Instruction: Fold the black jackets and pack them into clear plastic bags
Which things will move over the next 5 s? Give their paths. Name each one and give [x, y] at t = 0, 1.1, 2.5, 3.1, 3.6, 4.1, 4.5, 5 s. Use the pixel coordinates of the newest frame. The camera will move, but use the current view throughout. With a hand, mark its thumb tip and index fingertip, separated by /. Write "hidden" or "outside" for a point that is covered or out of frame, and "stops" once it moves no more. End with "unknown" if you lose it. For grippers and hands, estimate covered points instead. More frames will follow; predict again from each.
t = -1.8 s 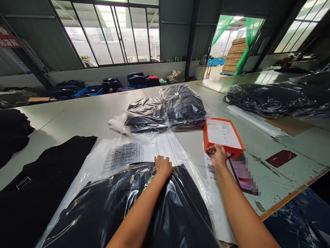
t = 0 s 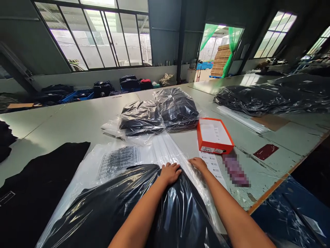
left hand: [181, 170]/[181, 165] [158, 162]/[157, 155] [160, 163]/[164, 159] [151, 163]/[154, 164] [138, 165]/[143, 162] [132, 165]/[133, 167] [128, 170]/[132, 169] [88, 172]/[90, 165]
right hand: [188, 159]/[190, 163] [190, 161]/[189, 158] [200, 172]/[193, 164] [163, 166]/[166, 157] [149, 169]/[154, 159] [138, 170]/[142, 160] [132, 174]/[144, 166] [125, 166]/[128, 162]

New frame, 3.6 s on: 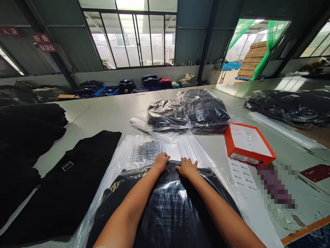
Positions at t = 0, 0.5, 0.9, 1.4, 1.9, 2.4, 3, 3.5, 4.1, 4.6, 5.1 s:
black jacket in clear plastic bag: [170, 207] [168, 205] [166, 203] [167, 199] [165, 200] [162, 203] [165, 202] [168, 204] [171, 211] [169, 206] [169, 210]
left hand: [166, 161]/[170, 159] [160, 160]/[161, 162] [158, 163]/[160, 163] [123, 158]/[124, 153] [118, 159]/[120, 158] [114, 161]/[118, 161] [136, 169]/[134, 162] [136, 169]/[133, 163] [138, 170]/[136, 163] [162, 175]/[160, 165] [159, 166]/[159, 166]
right hand: [177, 166]/[181, 158] [166, 165]/[169, 157] [162, 168]/[171, 163] [154, 160]/[156, 157] [157, 157]/[156, 158] [153, 165]/[156, 163] [144, 167]/[156, 161] [144, 169]/[154, 161] [153, 168]/[163, 162] [191, 168]/[196, 164] [201, 166]/[203, 160]

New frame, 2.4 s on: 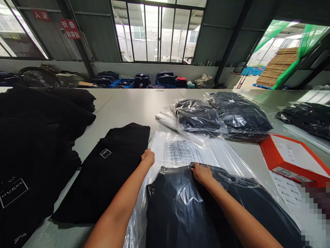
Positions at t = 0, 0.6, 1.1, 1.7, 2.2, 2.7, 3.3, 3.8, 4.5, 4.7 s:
black jacket in clear plastic bag: [211, 210] [212, 209] [214, 212] [217, 219] [211, 212] [212, 217] [210, 203] [243, 198] [212, 178] [214, 184]
left hand: [152, 157]/[154, 157] [174, 169]/[168, 160] [174, 169]/[166, 161] [176, 170]/[170, 162] [202, 179]/[197, 169] [199, 170]/[195, 169] [194, 169]/[188, 168] [210, 142]/[206, 143] unknown
right hand: [193, 168]/[194, 166] [183, 168]/[192, 163] [183, 170]/[190, 163] [194, 171]/[200, 166] [234, 177]/[235, 173] [243, 177]/[242, 170] [237, 176]/[235, 178] [283, 153]/[282, 153] [268, 209]/[255, 206] unknown

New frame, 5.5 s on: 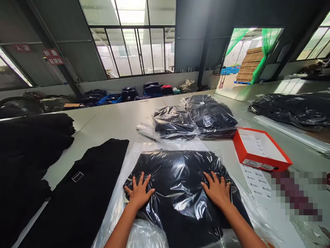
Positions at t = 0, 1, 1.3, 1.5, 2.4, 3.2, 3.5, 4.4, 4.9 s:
black jacket in clear plastic bag: [183, 194] [181, 189] [182, 191] [179, 192] [174, 193] [177, 186] stops
white sheet of barcode labels: [262, 196] [262, 196] [262, 196] [262, 196] [262, 196] [274, 216] [271, 218] [270, 208] [272, 210]
left hand: [152, 187]/[149, 175] [164, 172]/[161, 161] [163, 173]/[161, 162] [163, 172]/[160, 163] [182, 180]/[180, 168] [250, 200]/[259, 197] [252, 195]/[247, 188] [261, 187]/[249, 178] [267, 191]/[252, 175]
right hand: [202, 180]/[206, 172] [178, 169]/[180, 159] [178, 169]/[180, 159] [183, 167]/[183, 159] [204, 173]/[207, 165] [277, 209]/[269, 203] [278, 207]/[274, 203] [271, 191]/[275, 188] [274, 191]/[274, 186]

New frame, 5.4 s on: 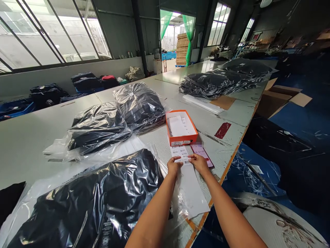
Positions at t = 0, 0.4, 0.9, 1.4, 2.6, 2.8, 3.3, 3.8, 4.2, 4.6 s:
black jacket in clear plastic bag: [94, 205] [94, 205] [94, 205] [94, 205] [94, 205] [94, 205] [94, 205] [94, 205] [94, 205] [98, 224]
small white barcode sticker: hidden hidden [180, 174] [157, 200] outside outside outside outside outside outside
white sheet of barcode labels: [189, 178] [190, 180] [191, 187] [167, 199] stops
left hand: [184, 162]/[180, 158] [182, 165]/[177, 156] [180, 173]/[179, 163] [166, 174]/[165, 170] [83, 230]/[87, 218] [93, 232]/[94, 210] [102, 229]/[105, 209] [101, 231]/[104, 208] [102, 228]/[107, 206] [82, 214]/[85, 198]
right hand: [189, 160]/[187, 157] [190, 161]/[190, 161] [193, 169]/[192, 168] [178, 174]/[177, 170] [112, 197]/[110, 195] [113, 198]/[110, 196] [115, 201]/[112, 194] [101, 220]/[108, 198] [102, 219]/[110, 197] [122, 188]/[126, 175]

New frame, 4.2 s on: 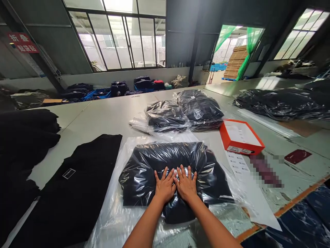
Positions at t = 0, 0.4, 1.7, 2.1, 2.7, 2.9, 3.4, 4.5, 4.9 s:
black jacket in clear plastic bag: [174, 178] [175, 179] [177, 180] [175, 180] [175, 178] [179, 185] [178, 180] [177, 146] [172, 113]
left hand: [175, 183]/[178, 172] [166, 168]/[166, 159] [150, 206]/[152, 174] [139, 175]/[132, 164] [155, 197]/[136, 191] [149, 181]/[131, 177] [153, 188]/[151, 186] [151, 147]/[156, 140] [158, 112]/[148, 106]
right hand: [174, 178]/[177, 168] [190, 164]/[191, 157] [214, 166]/[215, 167] [204, 163]/[210, 166] [190, 153]/[191, 148] unknown

